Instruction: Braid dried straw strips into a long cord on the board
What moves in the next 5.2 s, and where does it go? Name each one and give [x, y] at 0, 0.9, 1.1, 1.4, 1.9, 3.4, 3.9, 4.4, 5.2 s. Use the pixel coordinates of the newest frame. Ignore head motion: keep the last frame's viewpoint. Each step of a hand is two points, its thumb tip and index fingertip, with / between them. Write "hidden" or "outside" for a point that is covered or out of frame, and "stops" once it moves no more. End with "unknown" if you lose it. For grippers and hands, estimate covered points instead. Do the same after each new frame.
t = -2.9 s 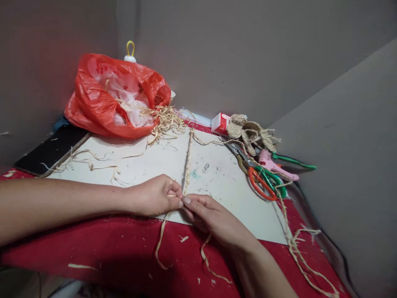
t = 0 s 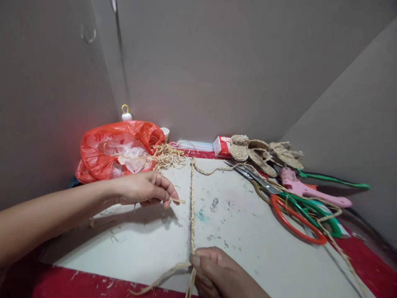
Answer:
braided straw cord: [193, 222] [192, 220] [192, 220] [192, 219] [192, 219] [191, 218] [192, 220] [188, 219] [186, 217]
dried straw strip: [152, 199] [156, 277] [152, 277] [150, 280] [149, 283] hidden hidden hidden hidden
left hand: [175, 201]/[177, 203] [186, 265]/[177, 267] [191, 265]/[180, 266] [188, 272]/[181, 274] [191, 271]/[181, 274] [186, 273]/[185, 270] [186, 284]/[186, 280] [185, 276]/[184, 282] [182, 262]/[180, 287]
right hand: [189, 253]/[210, 287] [189, 253]/[205, 289] [189, 253]/[200, 288] [188, 254]/[206, 291] [187, 255]/[202, 291] [179, 257]/[188, 295] [179, 262]/[192, 290] [176, 262]/[180, 289] [177, 261]/[183, 289]

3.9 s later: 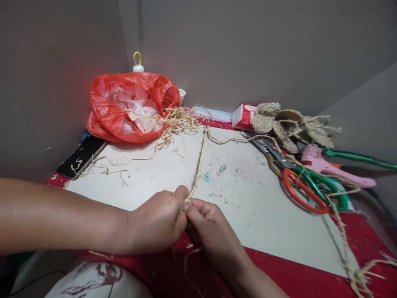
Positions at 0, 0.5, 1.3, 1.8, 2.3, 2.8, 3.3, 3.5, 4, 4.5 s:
braided straw cord: [198, 172] [195, 170] [193, 169] [193, 171] [194, 169] [193, 170] [190, 176] stops
left hand: [186, 216]/[186, 214] [186, 211]/[185, 215] [185, 201]/[180, 218] [182, 206]/[182, 216] [182, 201]/[178, 217] [187, 205]/[177, 216] [185, 209]/[178, 221] [184, 211]/[178, 224] [189, 214]/[181, 225] [191, 210]/[182, 224]
right hand: [181, 202]/[190, 221] [179, 200]/[181, 219] [179, 201]/[182, 220] [179, 204]/[180, 220] [182, 206]/[184, 221] [185, 208]/[182, 223] [186, 209]/[188, 228] [181, 212]/[179, 228] [180, 223]/[178, 217] [202, 269]/[198, 266]

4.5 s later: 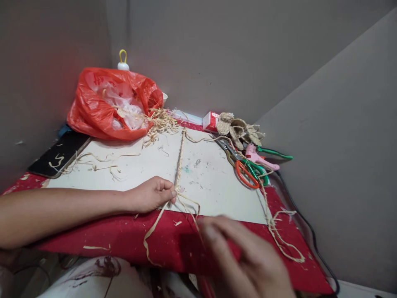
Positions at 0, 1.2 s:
right hand: [195, 231]/[191, 231] [176, 186]/[185, 204]

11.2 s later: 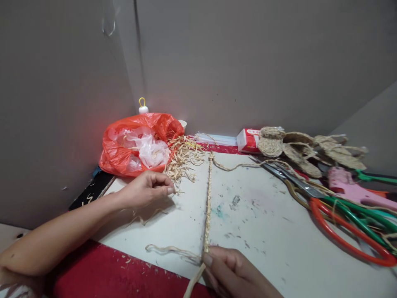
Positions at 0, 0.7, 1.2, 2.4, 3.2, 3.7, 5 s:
braided straw cord: hidden [210, 212] [206, 212] [202, 209] [206, 219] [213, 223] [201, 218]
dried straw strip: [151, 215] [153, 244] [148, 265] [144, 268] outside hidden hidden
left hand: [175, 191]/[172, 195] [194, 228]/[191, 234] [202, 247]/[193, 247] [194, 257]/[194, 255] [194, 268]/[195, 266] [196, 275]/[200, 267] [197, 263]/[192, 279]

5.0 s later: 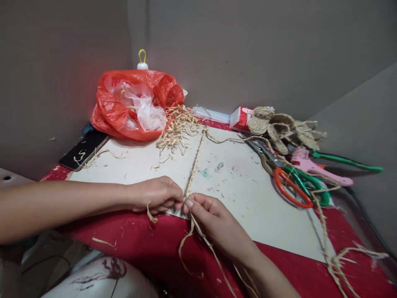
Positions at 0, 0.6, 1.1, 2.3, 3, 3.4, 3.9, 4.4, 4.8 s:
left hand: [186, 200]/[181, 209] [192, 204]/[186, 209] [188, 201]/[187, 210] [189, 205]/[183, 215] [190, 206]/[184, 216] [194, 204]/[186, 214] [189, 201]/[179, 211] [183, 204]/[180, 218] [180, 212]/[192, 202]
right hand: [185, 198]/[182, 213] [187, 202]/[183, 215] [189, 199]/[183, 209] [186, 212]/[189, 232] [168, 253]/[166, 252] [206, 206]/[198, 201] [187, 197]/[195, 217] [184, 196]/[190, 218] [181, 194]/[187, 216]

